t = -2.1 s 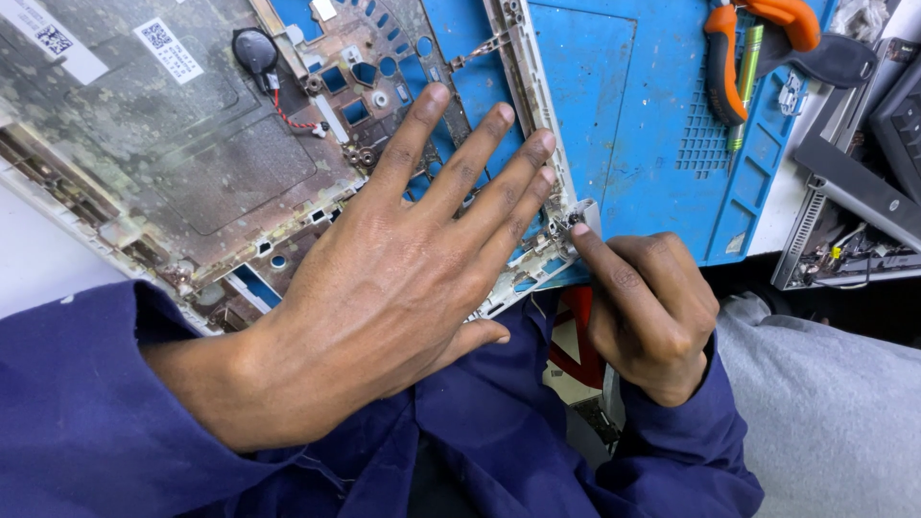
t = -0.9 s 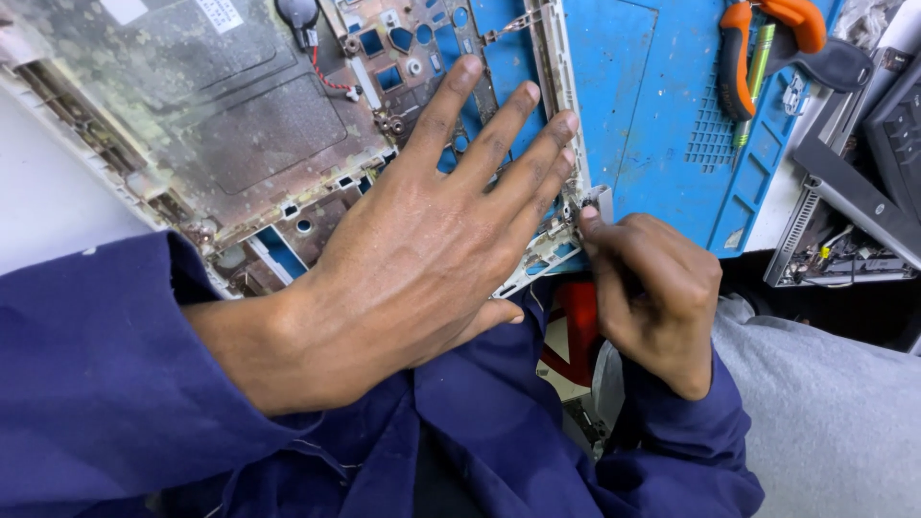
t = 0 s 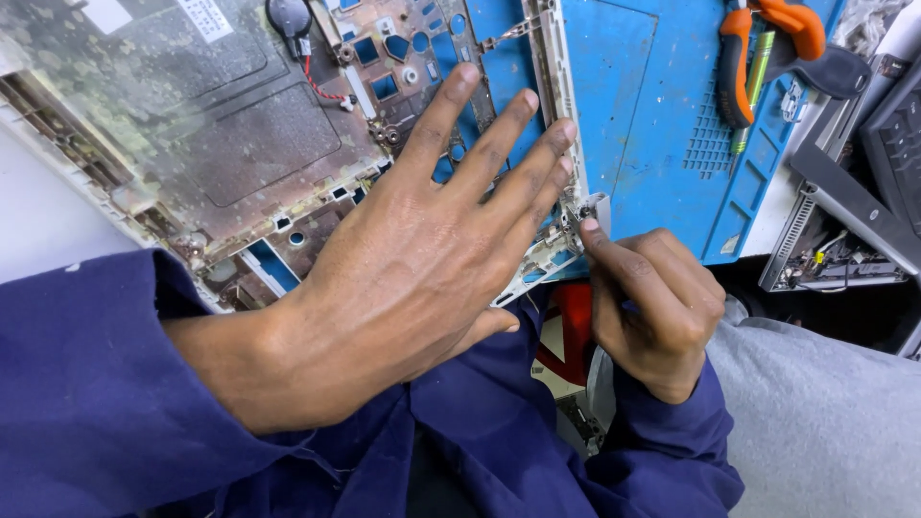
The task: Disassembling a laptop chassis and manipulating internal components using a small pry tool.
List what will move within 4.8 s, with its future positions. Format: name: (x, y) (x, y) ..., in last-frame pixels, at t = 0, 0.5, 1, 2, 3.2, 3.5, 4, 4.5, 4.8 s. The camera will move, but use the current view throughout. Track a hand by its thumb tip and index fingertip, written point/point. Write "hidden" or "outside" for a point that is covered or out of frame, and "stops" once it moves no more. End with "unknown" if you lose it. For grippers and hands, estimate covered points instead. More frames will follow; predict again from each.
small silver metal laptop hinge: (596, 210) (592, 212) (591, 216) (588, 216) (584, 219) (582, 216) stops
left hand: (512, 334)/(569, 163) (512, 333)/(566, 161) (513, 339)/(567, 163) (511, 330)/(563, 162) (512, 335)/(560, 163) (511, 337)/(558, 164) (510, 335)/(560, 161) (517, 310)/(560, 164) (510, 332)/(560, 164)
right hand: (595, 241)/(587, 232) (582, 242)/(578, 251) (586, 250)/(581, 245) (595, 256)/(575, 242) (582, 243)/(574, 251) (585, 248)/(569, 246) (588, 255)/(567, 242) (574, 249)/(568, 255) (569, 242)/(571, 262)

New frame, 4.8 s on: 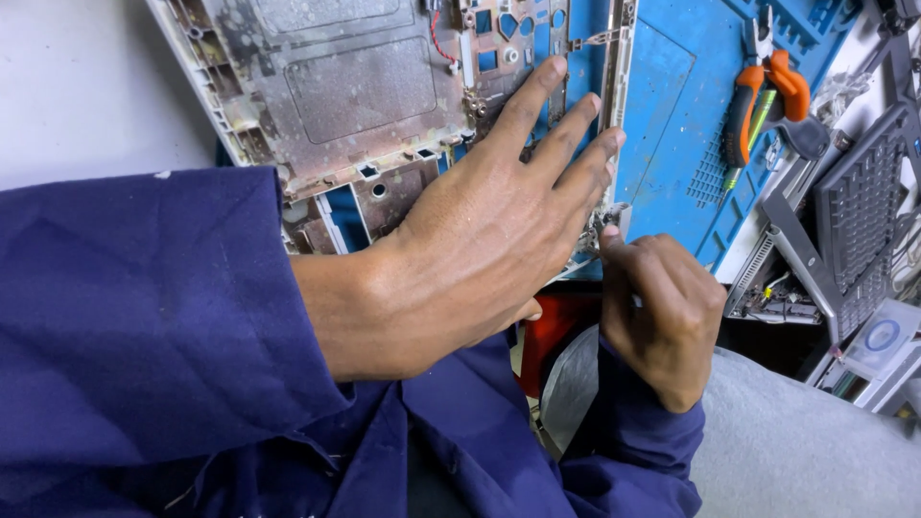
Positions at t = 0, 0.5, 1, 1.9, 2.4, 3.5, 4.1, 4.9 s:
small silver metal laptop hinge: (617, 217) (623, 229) (637, 223) (659, 218) (657, 219) (658, 215) (659, 217) (669, 218)
left hand: (536, 319)/(610, 169) (536, 324)/(609, 173) (537, 323)/(623, 168) (565, 324)/(650, 171) (564, 324)/(647, 170) (558, 321)/(639, 169) (556, 322)/(638, 171) (566, 329)/(642, 175)
right hand: (608, 240)/(607, 258) (615, 269)/(611, 267) (645, 250)/(649, 249) (668, 245)/(658, 237) (663, 244)/(652, 233) (694, 245)/(653, 240) (674, 243)/(654, 234) (691, 256)/(669, 230)

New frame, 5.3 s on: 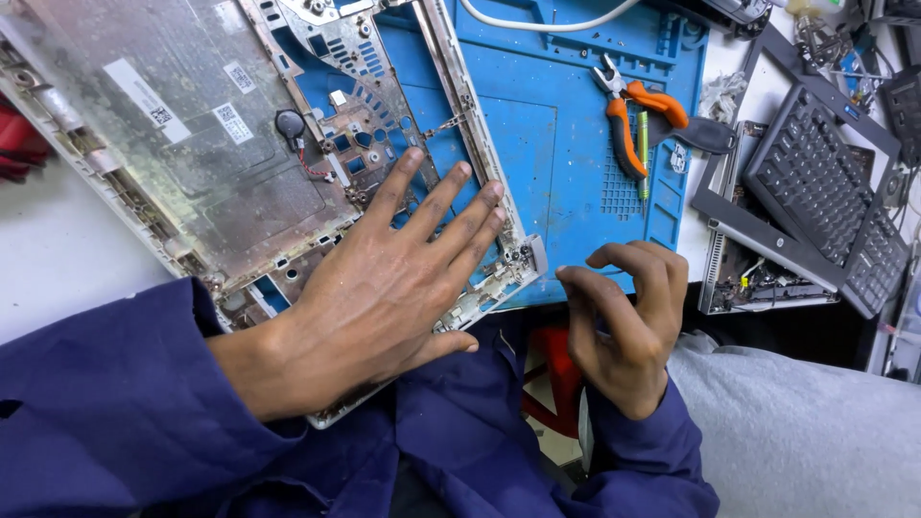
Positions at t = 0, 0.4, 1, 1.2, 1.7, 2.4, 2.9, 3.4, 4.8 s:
left hand: (479, 354)/(505, 211) (476, 353)/(498, 211) (474, 351)/(494, 213) (473, 352)/(496, 211) (473, 360)/(498, 212) (498, 244)/(494, 262) (505, 244)/(502, 256) (514, 239)/(487, 260) (520, 234)/(487, 263)
right hand: (583, 267)/(566, 270) (534, 274)/(537, 247) (537, 278)/(538, 264) (535, 282)/(535, 265) (534, 283)/(534, 267) (537, 284)/(541, 288) (536, 280)/(549, 285) (531, 278)/(548, 276) (531, 281)/(543, 288)

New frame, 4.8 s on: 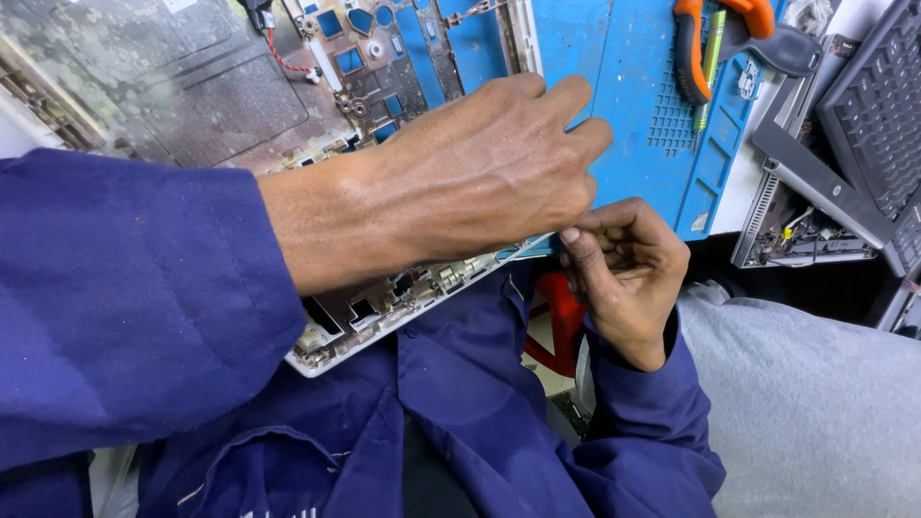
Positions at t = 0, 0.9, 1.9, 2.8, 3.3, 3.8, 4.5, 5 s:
left hand: (559, 166)/(518, 201) (567, 171)/(515, 196) (581, 174)/(517, 211) (561, 188)/(526, 211) (560, 184)/(512, 219) (557, 180)/(516, 214) (559, 194)/(523, 214) (561, 192)/(523, 215)

